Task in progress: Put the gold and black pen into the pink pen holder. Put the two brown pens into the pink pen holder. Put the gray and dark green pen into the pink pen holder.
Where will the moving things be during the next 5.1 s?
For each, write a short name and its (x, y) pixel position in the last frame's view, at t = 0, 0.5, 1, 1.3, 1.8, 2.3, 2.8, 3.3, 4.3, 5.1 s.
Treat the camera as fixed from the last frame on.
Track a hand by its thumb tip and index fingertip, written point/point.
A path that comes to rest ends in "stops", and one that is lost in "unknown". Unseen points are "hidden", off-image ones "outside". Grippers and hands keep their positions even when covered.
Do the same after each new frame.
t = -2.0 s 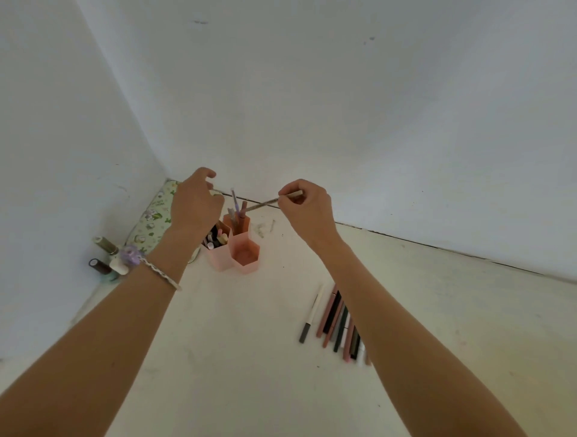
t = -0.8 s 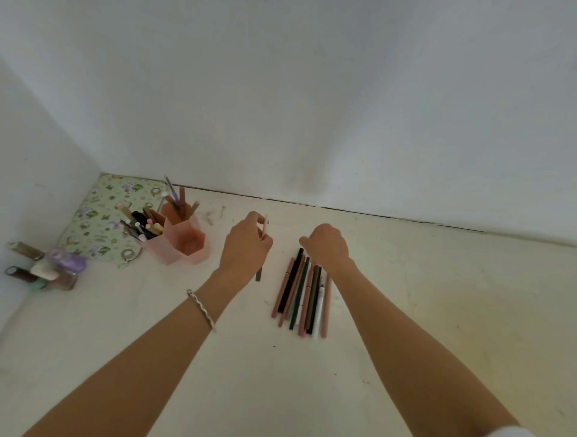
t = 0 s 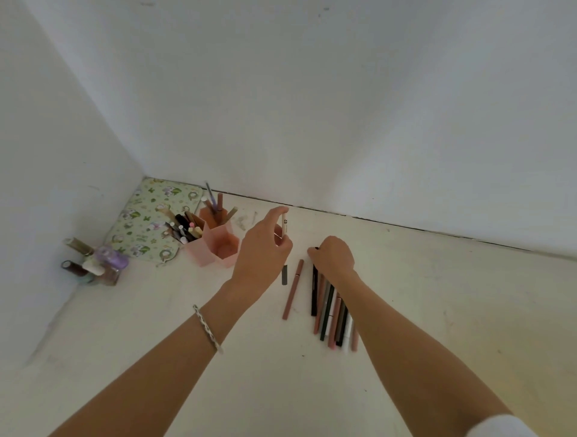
pale gold pen with gray cap: (285, 250) (194, 166) (202, 213) (202, 213) (202, 213) (202, 213) hidden hidden hidden hidden
black pen: (315, 284) (309, 219) (238, 189) (219, 215) (224, 210) stops
reddish-brown pen: (293, 289) (293, 289) (293, 289) (293, 289) (300, 293) (314, 217) (206, 164) hidden hidden hidden
thin brown pen: (319, 306) (319, 306) (319, 306) (319, 306) (319, 306) (321, 294) (291, 224) (234, 181) hidden hidden
gray pen: hidden (324, 302) (324, 302) (324, 302) (324, 302) (324, 302) (324, 302) (324, 302) (326, 308) (315, 244)
left hand: (286, 234)/(287, 206) (195, 168)/(189, 148) (166, 160)/(167, 139) (172, 170)/(176, 149) (309, 262)/(299, 254) (309, 216)/(314, 188) (201, 150)/(200, 126) (196, 170)/(186, 158) (327, 273)/(326, 266) (310, 230)/(306, 205)
right hand: (318, 252)/(325, 257) (332, 184)/(332, 178) (265, 165)/(265, 162) (231, 204)/(226, 200) (336, 210)/(325, 204) (333, 254)/(340, 263) (317, 193)/(314, 197) (288, 152)/(287, 146) (361, 215)/(349, 206) (339, 262)/(349, 274)

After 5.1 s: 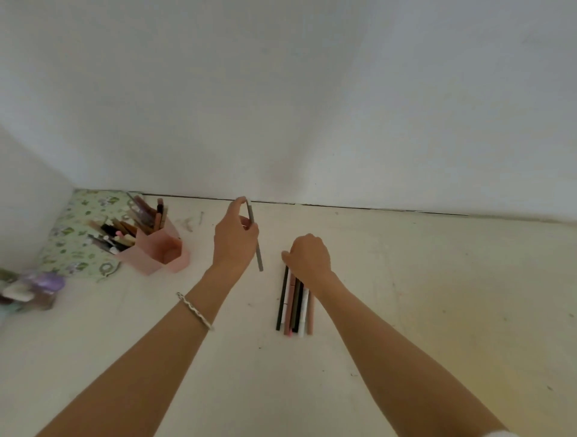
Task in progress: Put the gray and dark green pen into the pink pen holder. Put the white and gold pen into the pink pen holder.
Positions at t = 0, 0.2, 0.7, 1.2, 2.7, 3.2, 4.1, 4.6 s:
gray pen: (255, 236) (247, 241) (109, 181) hidden hidden hidden hidden hidden
dark green pen: (282, 297) (281, 297) (225, 210) (139, 176) hidden hidden hidden hidden
slim white pen: (286, 300) (286, 300) (286, 300) (286, 300) (244, 224) (105, 178) hidden hidden
gold pen: (289, 283) (289, 283) (289, 283) hidden (287, 296) (212, 204) hidden hidden
left hand: (252, 223)/(246, 198) (245, 229)/(242, 201) (107, 164)/(90, 146) (80, 158)/(92, 159) (250, 233)/(245, 202) (109, 168)/(91, 142) (139, 187)/(143, 175) (257, 272)/(256, 255)
right hand: (289, 251)/(299, 261) (284, 254)/(291, 262) (256, 177)/(253, 170) (181, 144)/(179, 140) (290, 254)/(298, 258) (254, 160)/(253, 162) (181, 192)/(176, 186) (305, 220)/(296, 214)

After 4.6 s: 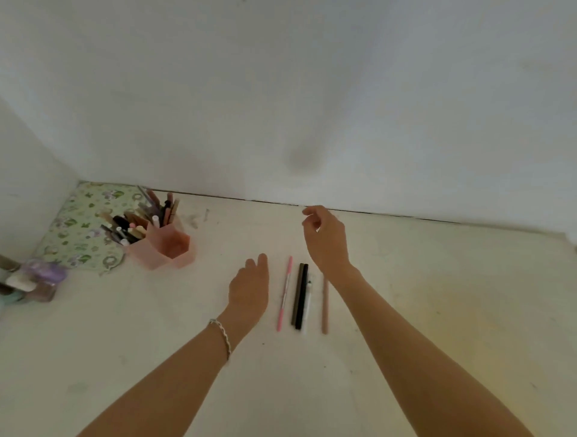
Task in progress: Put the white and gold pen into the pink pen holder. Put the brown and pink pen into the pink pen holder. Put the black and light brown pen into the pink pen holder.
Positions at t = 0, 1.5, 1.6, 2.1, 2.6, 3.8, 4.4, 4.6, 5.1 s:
reddish-brown pen: hidden (73, 157) (84, 170) hidden hidden hidden hidden hidden hidden
pink and silver pen: (284, 293) (213, 182) (200, 172) (155, 172) (171, 202) hidden hidden hidden hidden
dark olive-black pen: (297, 295) (297, 295) (297, 295) (297, 295) (297, 295) (255, 203) hidden hidden hidden
light brown pen: (325, 305) (325, 305) (325, 305) (325, 305) (325, 305) (323, 287) (204, 178) (162, 159) (164, 179)
left hand: (261, 270)/(260, 254) (90, 141)/(71, 117) (103, 157)/(88, 136) (91, 166)/(101, 161) (258, 227)/(262, 216) (251, 186)/(252, 162) (144, 179)/(144, 199) (102, 145)/(121, 165) (100, 134)/(128, 153)
right hand: (312, 221)/(303, 214) (245, 139)/(243, 126) (235, 132)/(232, 121) (177, 153)/(171, 141) (280, 188)/(273, 173) (328, 256)/(328, 254) (237, 150)/(234, 143) (191, 136)/(188, 126) (176, 161)/(170, 152)

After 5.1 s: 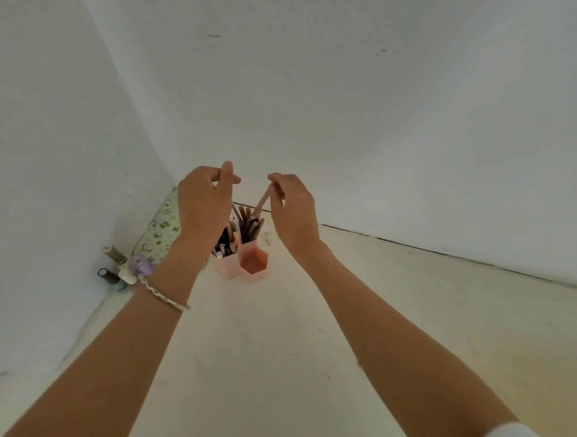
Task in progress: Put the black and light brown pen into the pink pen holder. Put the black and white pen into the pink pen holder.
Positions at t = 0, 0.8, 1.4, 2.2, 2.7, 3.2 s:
light brown pen: (262, 201) (257, 215) stops
black pen: (374, 339) (377, 334) (400, 250) (238, 184) hidden hidden
white pen with clear cap: (376, 350) (376, 350) (376, 350) (305, 199) (251, 201) hidden
left hand: (225, 159)/(239, 176) (371, 312)/(362, 305) (379, 237)/(382, 200) (237, 186)/(236, 165) (204, 150)/(215, 167) (238, 201)/(214, 189)
right hand: (276, 186)/(271, 177) (404, 244)/(395, 231) (384, 302)/(388, 296) (323, 178)/(326, 171) (267, 185)/(268, 178) (266, 223)/(279, 199)

